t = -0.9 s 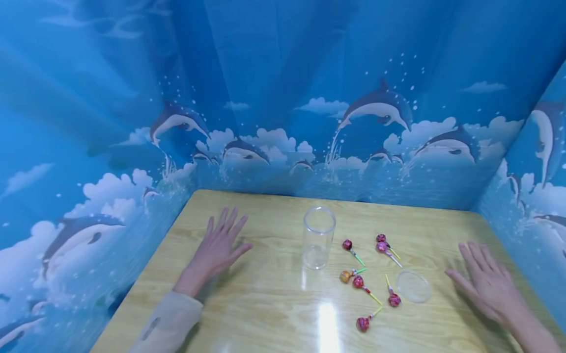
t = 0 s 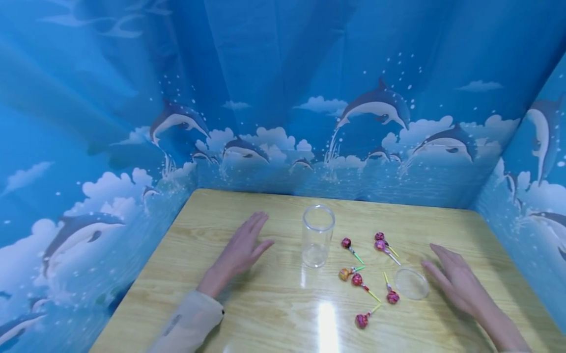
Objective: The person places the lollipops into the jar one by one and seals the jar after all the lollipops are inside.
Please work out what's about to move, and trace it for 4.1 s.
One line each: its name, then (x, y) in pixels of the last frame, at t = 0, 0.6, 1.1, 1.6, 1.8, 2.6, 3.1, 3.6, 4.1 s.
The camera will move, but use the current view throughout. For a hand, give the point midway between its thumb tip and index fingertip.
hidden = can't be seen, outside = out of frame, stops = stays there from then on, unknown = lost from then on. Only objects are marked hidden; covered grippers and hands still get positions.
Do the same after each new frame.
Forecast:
dark pink lollipop with yellow stick: (379, 236) (379, 236) (379, 236) (379, 236) (379, 236) (381, 237) (394, 220) (395, 210) (376, 206)
left hand: (269, 227) (292, 220) (306, 223) (315, 223) (318, 223) stops
right hand: (429, 253) (407, 252) (399, 249) (393, 248) (392, 249) (397, 246) (410, 225) (415, 213) (396, 206)

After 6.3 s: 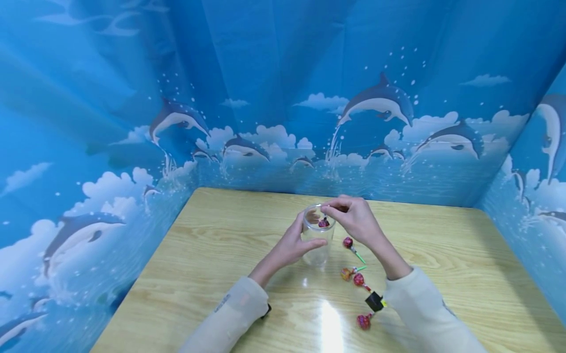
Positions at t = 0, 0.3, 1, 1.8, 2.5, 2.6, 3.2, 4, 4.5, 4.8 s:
dark pink lollipop with yellow stick: (323, 224) (323, 250) stops
pink-purple lollipop with pale stick: (382, 245) (382, 245) (382, 245) (382, 245) (382, 245) (382, 245) (382, 245) (382, 243) (389, 228) (386, 221)
right hand: (321, 209) (324, 209) (381, 216) (404, 243) (396, 257) (395, 258) (393, 260) (396, 240) (409, 228) (407, 222)

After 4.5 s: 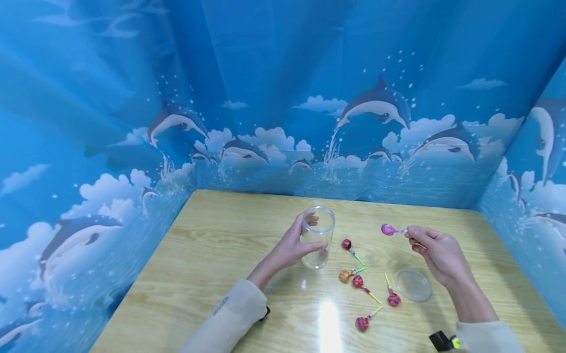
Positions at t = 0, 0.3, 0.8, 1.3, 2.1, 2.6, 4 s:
pink-purple lollipop with pale stick: (387, 229) (385, 222) (369, 215) (347, 208) (322, 211) (323, 218) (309, 259)
right hand: (407, 230) (405, 223) (389, 213) (365, 204) (339, 203) (331, 207) (339, 209)

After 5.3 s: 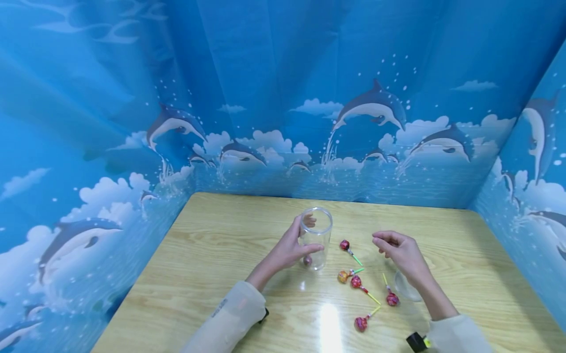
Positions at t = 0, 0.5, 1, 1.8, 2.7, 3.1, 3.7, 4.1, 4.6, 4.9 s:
dark red lollipop with green stick: (344, 245) (344, 245) (344, 245) (344, 246) (352, 245) (359, 234) (360, 220) (343, 211) (320, 210) (313, 211)
right hand: (373, 237) (363, 250) (356, 258) (355, 260) (366, 242) (375, 231) (379, 219) (361, 208) (338, 207) (330, 206)

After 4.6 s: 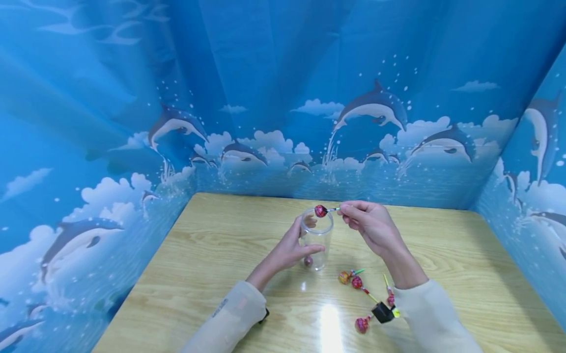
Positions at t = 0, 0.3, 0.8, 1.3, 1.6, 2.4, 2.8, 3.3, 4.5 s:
dark red lollipop with green stick: (320, 211) (314, 211) (311, 221) (313, 225) hidden hidden hidden hidden hidden
right hand: (339, 207) (331, 207) (320, 210) (315, 213) (313, 213) (363, 223) (376, 237) (370, 254) (358, 274)

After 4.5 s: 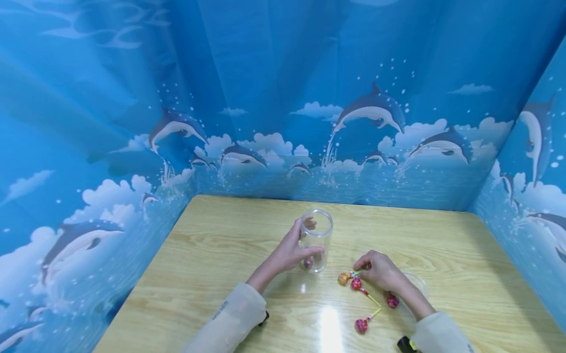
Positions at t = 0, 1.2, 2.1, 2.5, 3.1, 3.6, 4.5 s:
orange lollipop with green stick: (343, 279) (344, 246) (351, 218) (335, 213) (319, 213) (315, 217) (317, 263)
right hand: (357, 275) (362, 245) (371, 221) (357, 213) (337, 211) (330, 211) (322, 211)

